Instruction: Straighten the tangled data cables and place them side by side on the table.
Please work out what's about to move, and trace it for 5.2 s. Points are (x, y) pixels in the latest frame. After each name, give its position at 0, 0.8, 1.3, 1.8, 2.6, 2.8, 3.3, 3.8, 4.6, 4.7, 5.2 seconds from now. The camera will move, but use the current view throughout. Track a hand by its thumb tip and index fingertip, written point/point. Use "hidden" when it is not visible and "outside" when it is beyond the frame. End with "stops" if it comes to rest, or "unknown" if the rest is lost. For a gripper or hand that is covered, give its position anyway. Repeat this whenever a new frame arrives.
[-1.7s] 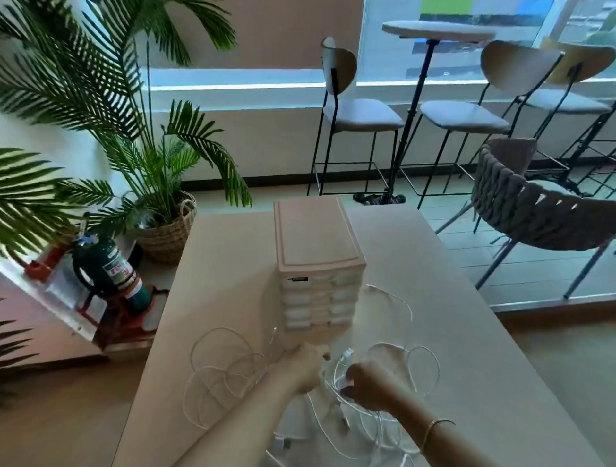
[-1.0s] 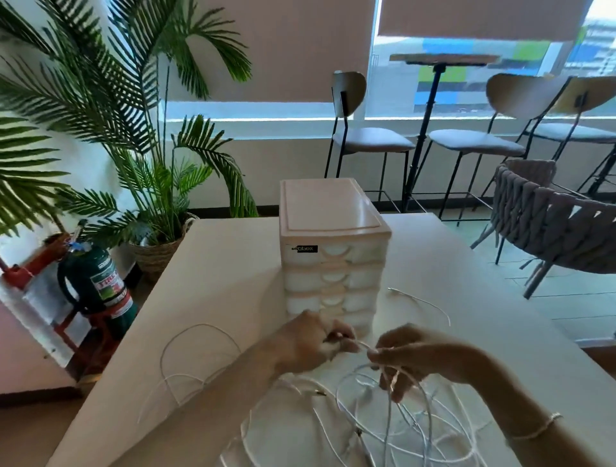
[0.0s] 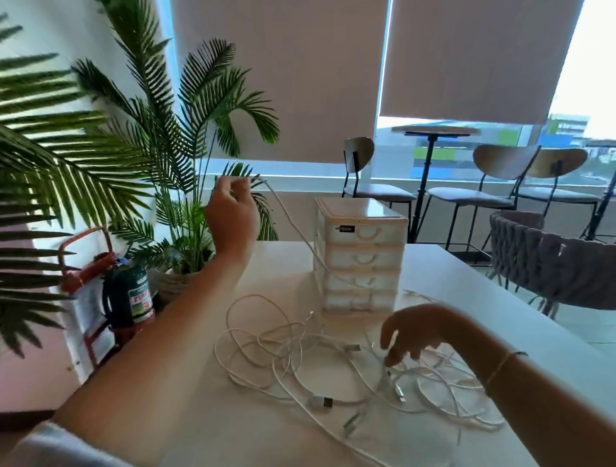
bunch of white data cables: (366, 376) (394, 365) (421, 368) (407, 369) (412, 370) (408, 372) (397, 383) (384, 380) (359, 374) (355, 372) (353, 371)
left hand: (241, 173)/(238, 177) (294, 230)/(294, 231) (399, 304)/(397, 316) (383, 197)/(392, 218) (363, 256)/(372, 264) (380, 274)/(387, 279) (387, 287)/(392, 284) (317, 394)/(315, 381) (285, 333)/(279, 338) (286, 321)/(282, 324) (306, 301)/(298, 314)
right hand: (386, 359)/(385, 347) (412, 198)/(394, 231) (392, 218)/(383, 242) (390, 308)/(374, 289) (522, 332)/(538, 349) (553, 335)/(556, 327) (376, 254)/(373, 300) (353, 310)/(348, 306) (327, 341)/(328, 343) (322, 332)/(322, 336) (323, 317)/(324, 323)

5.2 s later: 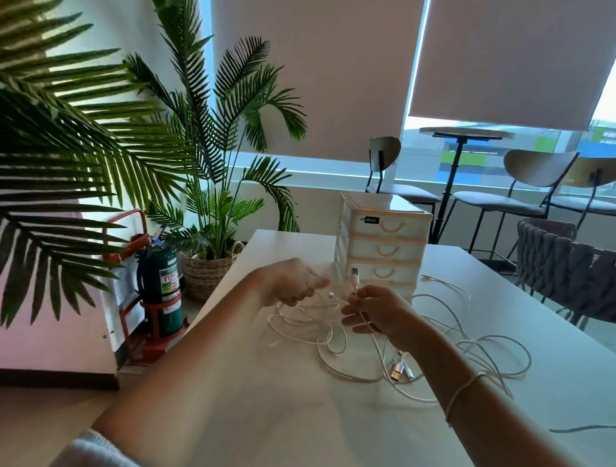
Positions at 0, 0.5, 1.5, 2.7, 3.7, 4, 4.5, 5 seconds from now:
bunch of white data cables: (371, 347) (370, 349) (386, 351) (400, 348) (392, 355) (408, 355) (410, 365) (395, 358)
left hand: (331, 281)/(323, 292) (350, 241)/(362, 253) (343, 237)/(340, 241) (300, 273)/(305, 282) (368, 287)/(361, 296) (339, 338)/(330, 332) (340, 303)/(344, 308) (376, 245)/(380, 245)
right hand: (346, 297)/(346, 302) (341, 264)/(336, 270) (373, 235)/(376, 233) (497, 215)/(516, 224) (372, 249)/(378, 248) (420, 246)/(433, 253) (427, 278)/(435, 306) (373, 251)/(364, 259)

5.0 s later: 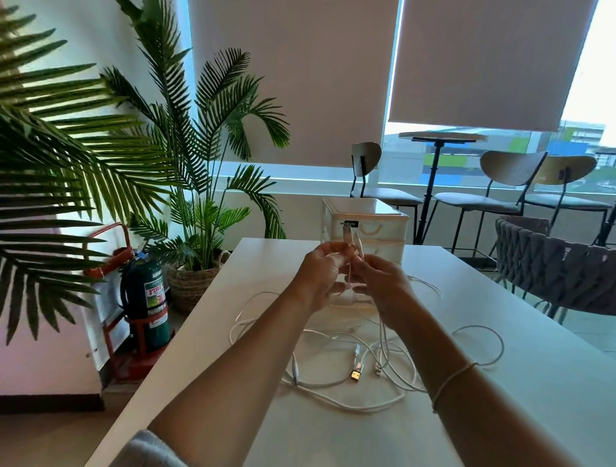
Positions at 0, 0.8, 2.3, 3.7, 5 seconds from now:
bunch of white data cables: (375, 356) (371, 358) (390, 351) stops
left hand: (353, 248)/(357, 248) (350, 243)/(352, 243) (338, 263)/(340, 262) (362, 258)/(355, 254) (293, 245)/(290, 263)
right hand: (350, 254)/(343, 262) (351, 243)/(334, 265) (371, 242)/(384, 249) (372, 229)/(376, 252) (460, 248)/(465, 254)

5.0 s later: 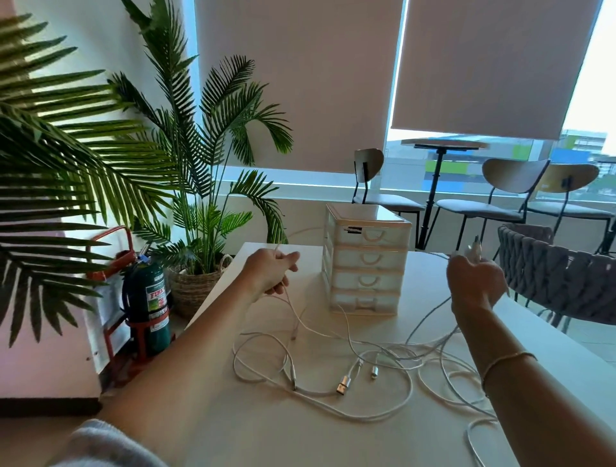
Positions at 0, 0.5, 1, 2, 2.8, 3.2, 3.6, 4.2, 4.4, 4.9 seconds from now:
bunch of white data cables: (395, 361) (380, 359) (397, 360) (401, 366) (376, 367) (369, 368) (370, 369) (372, 364) (392, 362) (409, 363)
left hand: (297, 251)/(294, 269) (360, 267)/(353, 276) (305, 279)/(296, 287) (333, 329)/(334, 306) (314, 266)/(315, 270) (337, 261)/(341, 266) (345, 273)/(341, 272) (345, 314)/(344, 318) (316, 308)/(316, 307) (298, 291)/(296, 302)
right hand: (464, 256)/(468, 262) (345, 246)/(346, 266) (410, 237)/(423, 253) (463, 221)/(469, 229) (361, 274)/(365, 288) (339, 261)/(337, 270) (338, 263)/(336, 274) (371, 247)/(366, 254) (412, 237)/(403, 241) (489, 229)/(493, 241)

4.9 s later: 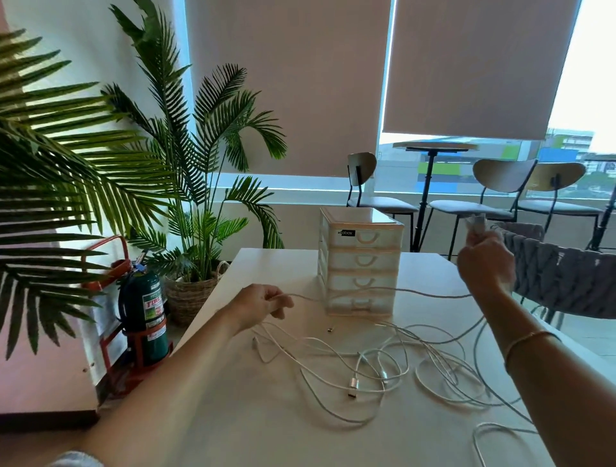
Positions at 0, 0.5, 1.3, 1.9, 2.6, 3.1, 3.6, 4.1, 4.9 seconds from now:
bunch of white data cables: (404, 361) (383, 365) (397, 359) (402, 361) (409, 362) (413, 364) (419, 358) (404, 362) (386, 366)
left hand: (295, 294)/(293, 305) (352, 270)/(356, 283) (295, 259)/(284, 270) (275, 210)/(279, 214) (225, 246)/(233, 243) (326, 213)/(331, 212) (377, 270)/(387, 267) (327, 352)/(325, 344) (349, 269)/(365, 285)
right hand: (477, 228)/(482, 239) (342, 259)/(352, 277) (452, 266)/(463, 275) (406, 288)/(423, 309) (417, 277)/(439, 299) (409, 254)/(418, 272) (417, 217)/(419, 239) (370, 266)/(372, 284) (351, 277)/(350, 296)

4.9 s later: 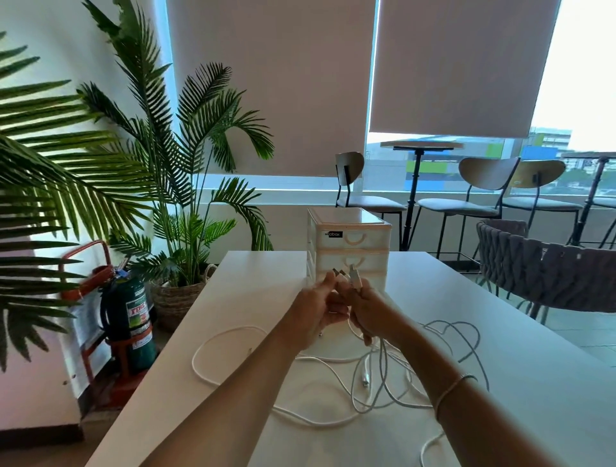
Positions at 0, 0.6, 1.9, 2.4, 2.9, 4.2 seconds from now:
bunch of white data cables: (375, 371) (373, 374) (421, 332) (397, 355) (406, 342) (392, 341)
left hand: (336, 272)/(352, 288) (325, 269)/(339, 279) (227, 266)/(237, 274) (234, 279)/(241, 286) (202, 273)/(206, 281) (242, 285)/(252, 294)
right hand: (338, 280)/(337, 299) (330, 301)/(330, 282) (520, 249)/(510, 241) (406, 324)/(399, 291) (369, 365)/(367, 347) (264, 325)/(261, 333)

